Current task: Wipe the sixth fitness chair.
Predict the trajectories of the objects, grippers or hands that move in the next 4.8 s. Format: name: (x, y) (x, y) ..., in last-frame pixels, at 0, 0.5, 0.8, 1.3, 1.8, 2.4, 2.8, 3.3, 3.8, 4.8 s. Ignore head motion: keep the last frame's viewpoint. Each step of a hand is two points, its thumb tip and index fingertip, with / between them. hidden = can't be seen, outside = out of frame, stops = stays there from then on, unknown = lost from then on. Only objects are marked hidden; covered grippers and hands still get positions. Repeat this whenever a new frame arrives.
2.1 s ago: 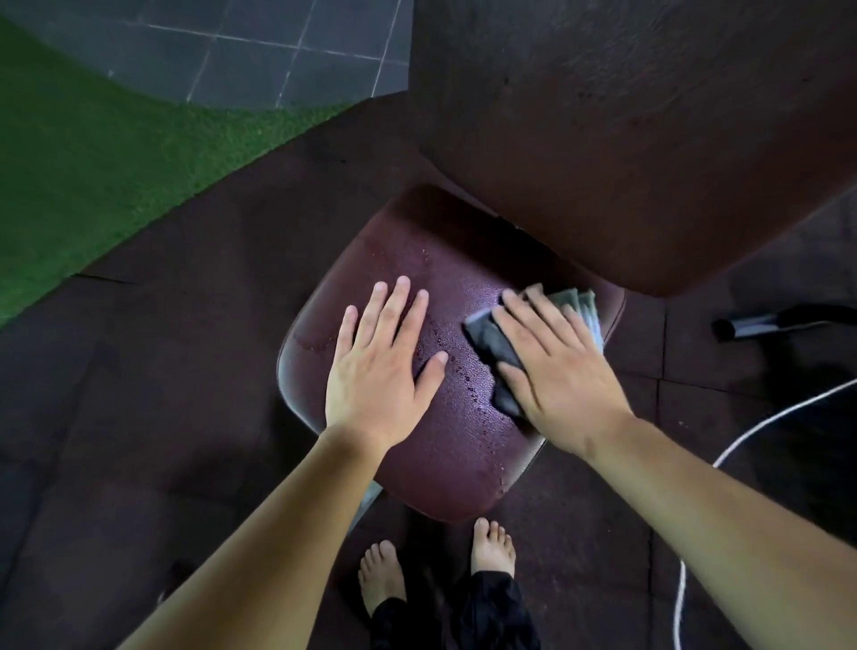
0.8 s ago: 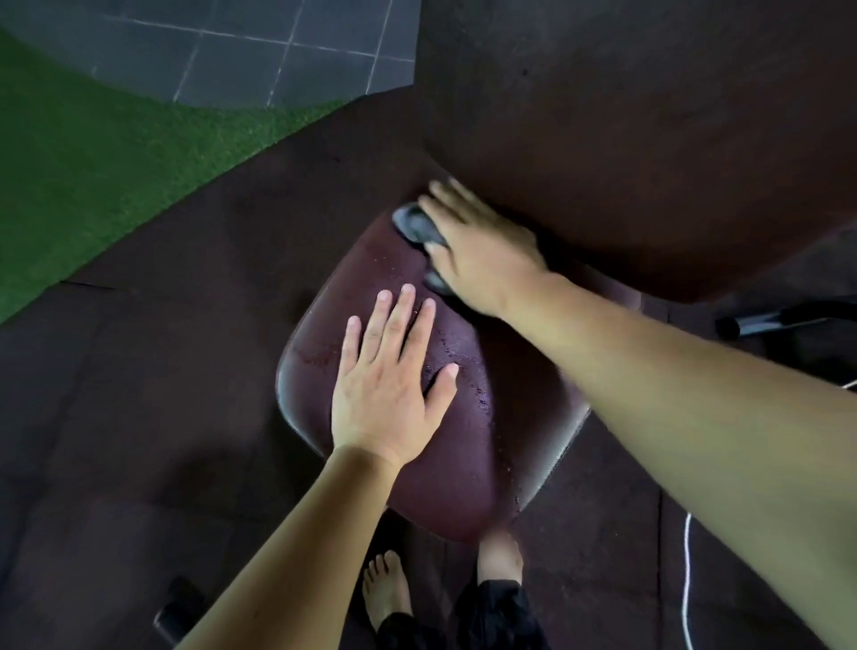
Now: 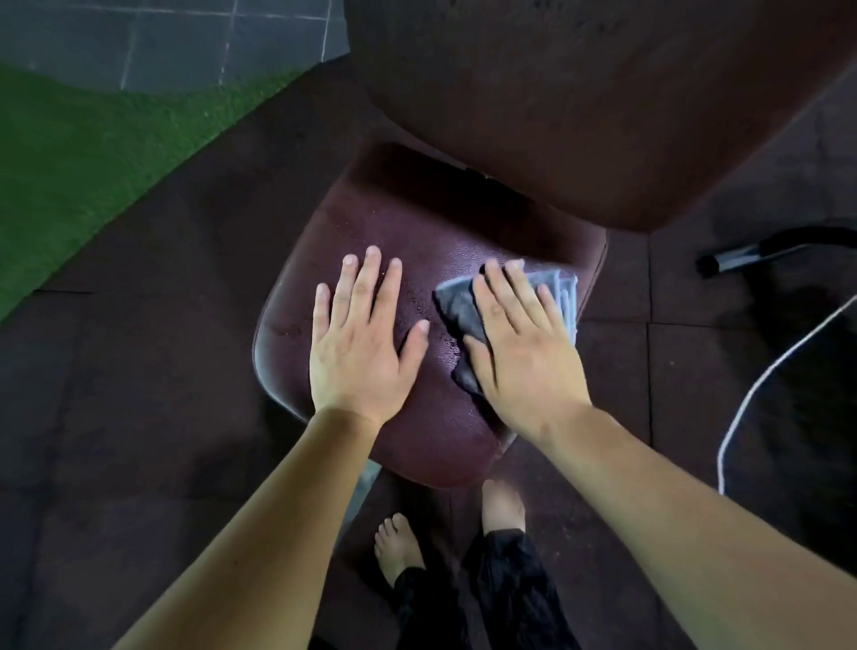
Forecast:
gray cleaning rag: (501, 326) (498, 355) (532, 297) (490, 315) (399, 203) (386, 249) (357, 213) (329, 240) (303, 283) (288, 334)
left hand: (415, 319)/(384, 262) (410, 316)/(383, 262) (411, 316)/(383, 262) (395, 325)/(368, 269) (362, 340)/(324, 288) (353, 342)/(307, 297) (347, 350)/(293, 314) (338, 354)/(277, 322) (326, 419)/(259, 397) (366, 468)/(314, 435)
right hand: (477, 334)/(490, 278) (478, 349)/(496, 292) (499, 303)/(531, 255) (456, 338)/(454, 287) (365, 218)/(358, 176) (364, 278)/(343, 232) (324, 230)/(306, 192) (305, 265)/(270, 233) (282, 308)/(247, 291) (274, 370)/(239, 346)

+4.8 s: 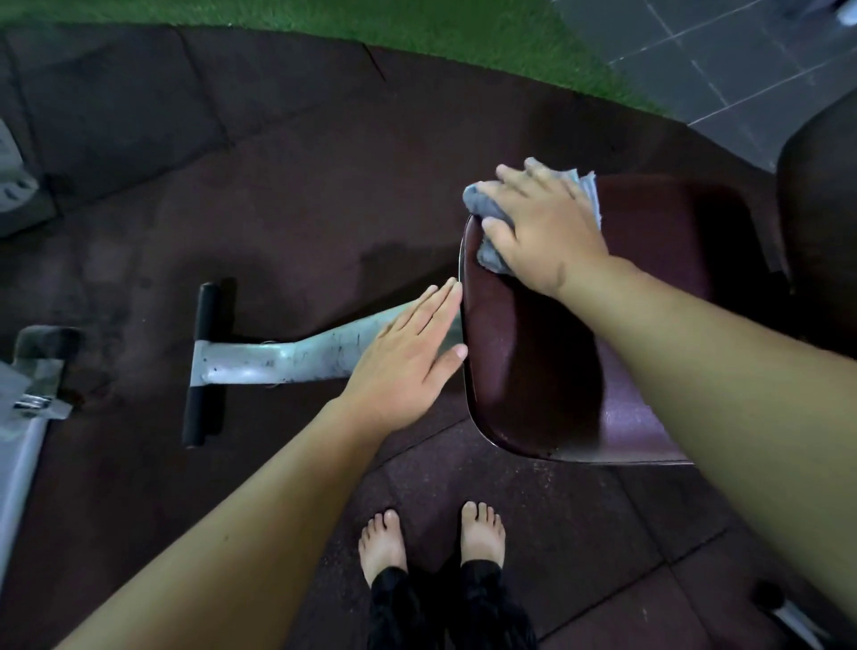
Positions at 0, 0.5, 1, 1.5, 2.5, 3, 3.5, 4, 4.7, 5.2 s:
gray cleaning rag: (525, 214) (520, 240) (521, 263) (536, 329) (602, 394) (540, 344) (505, 301) (547, 356) (684, 298) (695, 245)
left hand: (459, 344)/(455, 286) (462, 370)/(454, 312) (465, 392)/(456, 330) (471, 411)/(458, 345) (480, 419)/(461, 349) (477, 417)/(458, 341) (483, 416)/(455, 327) (480, 418)/(458, 330) (507, 367)/(494, 287) (516, 363)/(498, 288)
right hand: (493, 221)/(488, 184) (478, 259)/(482, 215) (482, 277)/(486, 232) (491, 344)/(501, 293) (550, 404)/(566, 348) (501, 361)/(502, 303) (473, 309)/(464, 267) (510, 375)/(508, 321) (644, 306)/(657, 260) (664, 238)/(677, 198)

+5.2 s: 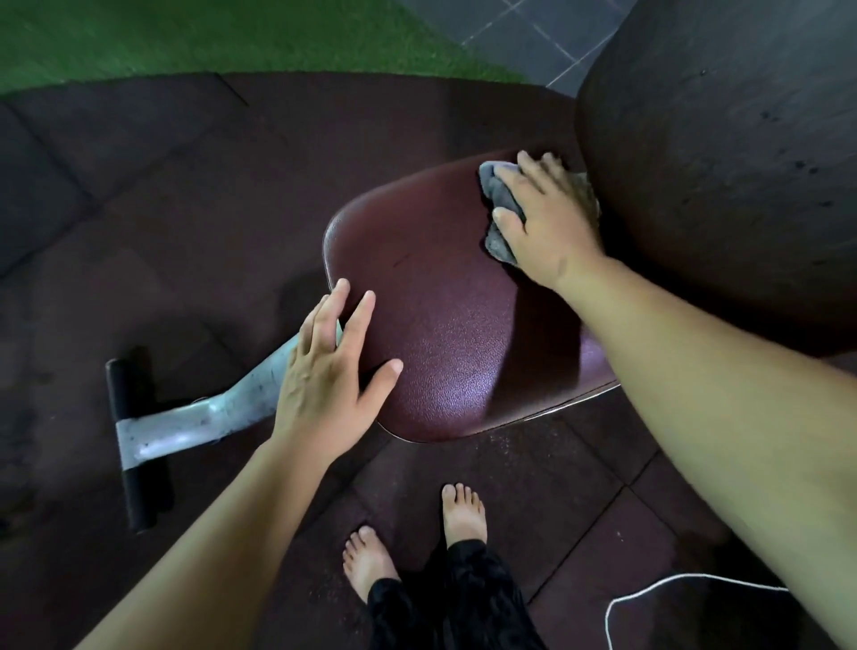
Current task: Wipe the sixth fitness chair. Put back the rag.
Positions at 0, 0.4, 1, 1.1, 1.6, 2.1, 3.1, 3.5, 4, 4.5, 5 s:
gray cleaning rag: (529, 210) (543, 238) (457, 289) (456, 287) (774, 371) hidden outside outside outside outside outside
left hand: (394, 361)/(363, 296) (395, 362)/(364, 295) (395, 353)/(365, 279) (401, 355)/(373, 277) (617, 448)/(597, 278) outside outside outside outside outside outside
right hand: (498, 211)/(505, 172) (506, 241)/(517, 195) (449, 306)/(446, 262) (466, 297)/(466, 249) (811, 389)/(802, 288) unknown

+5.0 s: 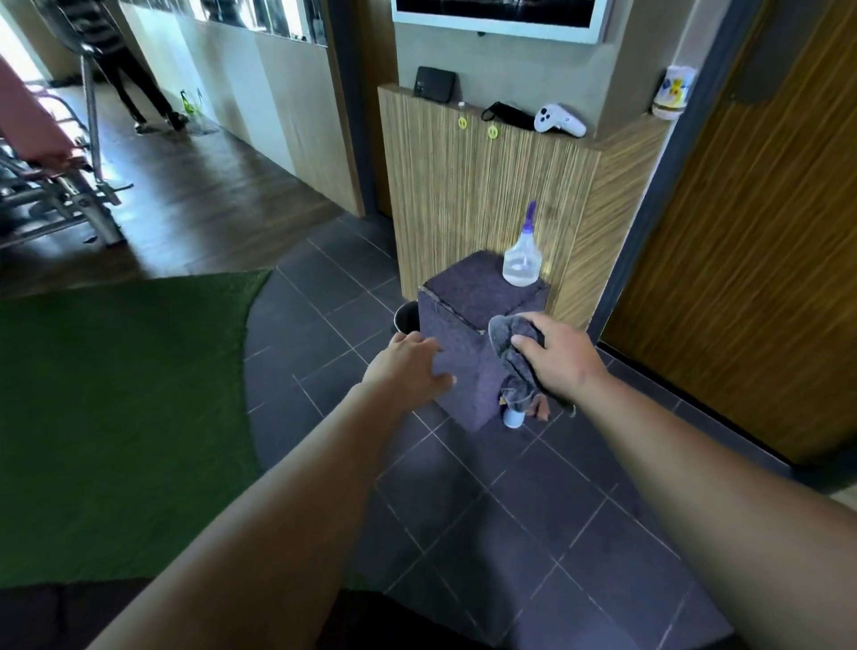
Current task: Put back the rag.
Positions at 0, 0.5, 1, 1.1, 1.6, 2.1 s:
gray cleaning rag: (514, 351) (462, 263) (463, 247) (469, 247) (478, 276) (476, 292)
left hand: (450, 377)/(443, 348) (420, 282)/(418, 264) (454, 245)/(455, 236) (461, 245)/(463, 247) (470, 264)/(467, 269) (465, 276)/(464, 279)
right hand: (516, 336)/(514, 318) (461, 252)/(470, 241) (466, 233)/(469, 236) (474, 235)/(473, 238) (504, 261)/(490, 270) (496, 285)/(498, 298)

